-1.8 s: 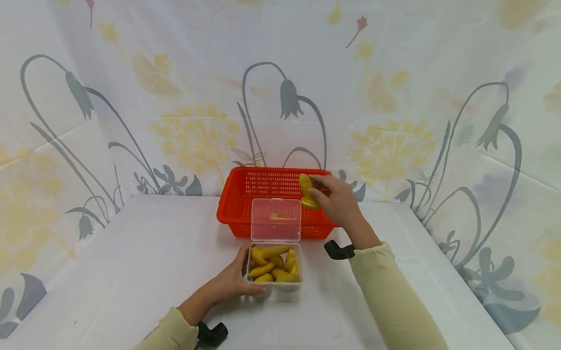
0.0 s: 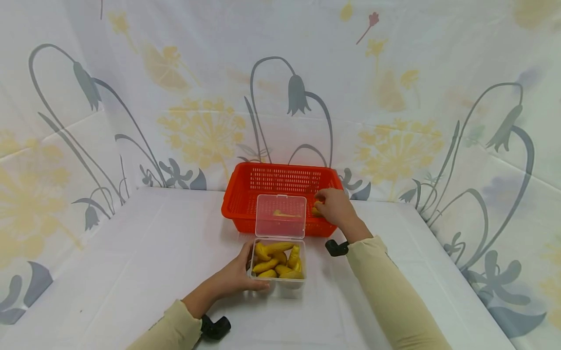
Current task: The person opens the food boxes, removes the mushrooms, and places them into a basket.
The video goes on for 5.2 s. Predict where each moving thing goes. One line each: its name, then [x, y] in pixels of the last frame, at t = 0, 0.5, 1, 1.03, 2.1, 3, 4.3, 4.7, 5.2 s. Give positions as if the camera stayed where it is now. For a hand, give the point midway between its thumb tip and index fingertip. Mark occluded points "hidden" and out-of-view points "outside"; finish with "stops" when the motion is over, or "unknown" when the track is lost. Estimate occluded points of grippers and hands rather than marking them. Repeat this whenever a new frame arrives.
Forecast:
yellow mushroom: [295, 258] [295, 258] [295, 258] [295, 258] [295, 258] [294, 261] [291, 253] [294, 242] [299, 220]
right hand: [317, 201] [316, 205] [311, 216] [310, 217] [292, 252] [292, 259] [291, 246] [298, 234] [308, 215]

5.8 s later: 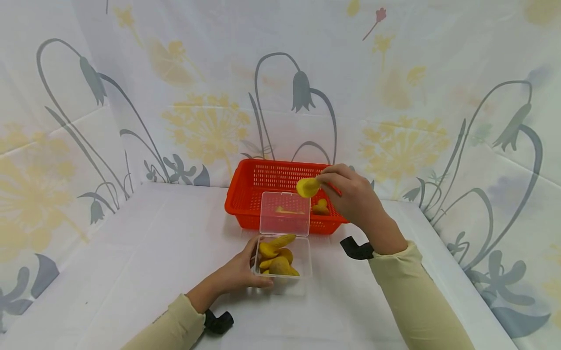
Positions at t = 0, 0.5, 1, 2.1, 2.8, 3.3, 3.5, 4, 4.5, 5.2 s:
yellow mushroom: [309, 187] [312, 182] [312, 187] [315, 208] stops
right hand: [320, 185] [321, 180] [318, 184] [314, 201] [316, 205] [316, 208] [313, 211] [301, 222] [291, 233] [283, 246]

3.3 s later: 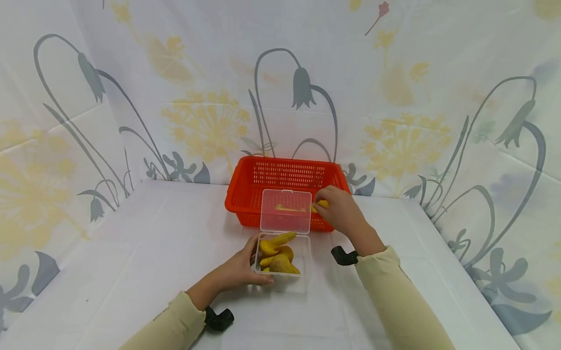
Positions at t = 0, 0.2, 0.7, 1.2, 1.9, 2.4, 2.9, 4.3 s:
long yellow mushroom: [276, 242] [276, 242] [276, 242] [276, 242] [276, 242] [276, 242] [277, 238] [281, 190]
right hand: [316, 206] [313, 209] [302, 220] [291, 231] [283, 244] [284, 244] [286, 240] [296, 194]

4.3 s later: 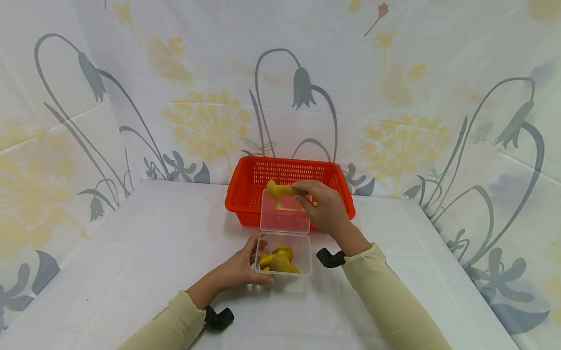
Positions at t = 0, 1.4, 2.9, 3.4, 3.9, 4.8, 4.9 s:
long yellow mushroom: [281, 190] [304, 176] [310, 189] stops
right hand: [296, 194] [312, 181] [312, 196] [316, 197] [315, 202] [286, 231] [283, 237]

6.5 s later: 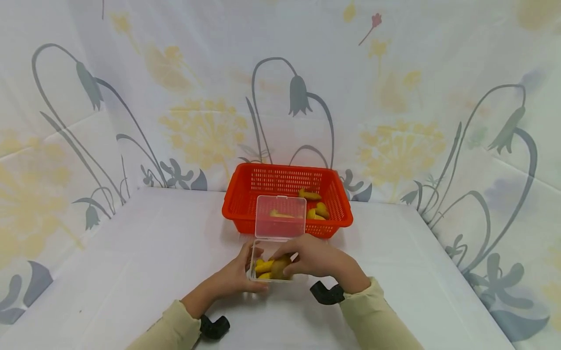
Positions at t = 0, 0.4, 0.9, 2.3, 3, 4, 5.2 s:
brown-capped yellow mushroom: [280, 267] [288, 256] [291, 249] [310, 199] [310, 185] [307, 201] [295, 202]
right hand: [279, 267] [287, 256] [291, 250] [318, 198] [318, 179] [308, 190] [309, 198]

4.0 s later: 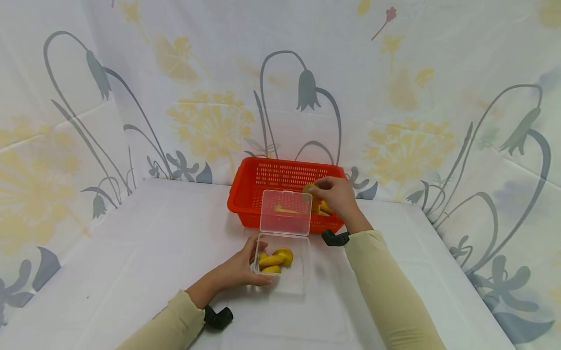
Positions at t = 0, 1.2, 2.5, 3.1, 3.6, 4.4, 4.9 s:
brown-capped yellow mushroom: [313, 197] [301, 198] stops
right hand: [314, 186] [314, 195] [289, 225] [274, 242] [267, 260] [267, 266] [270, 254]

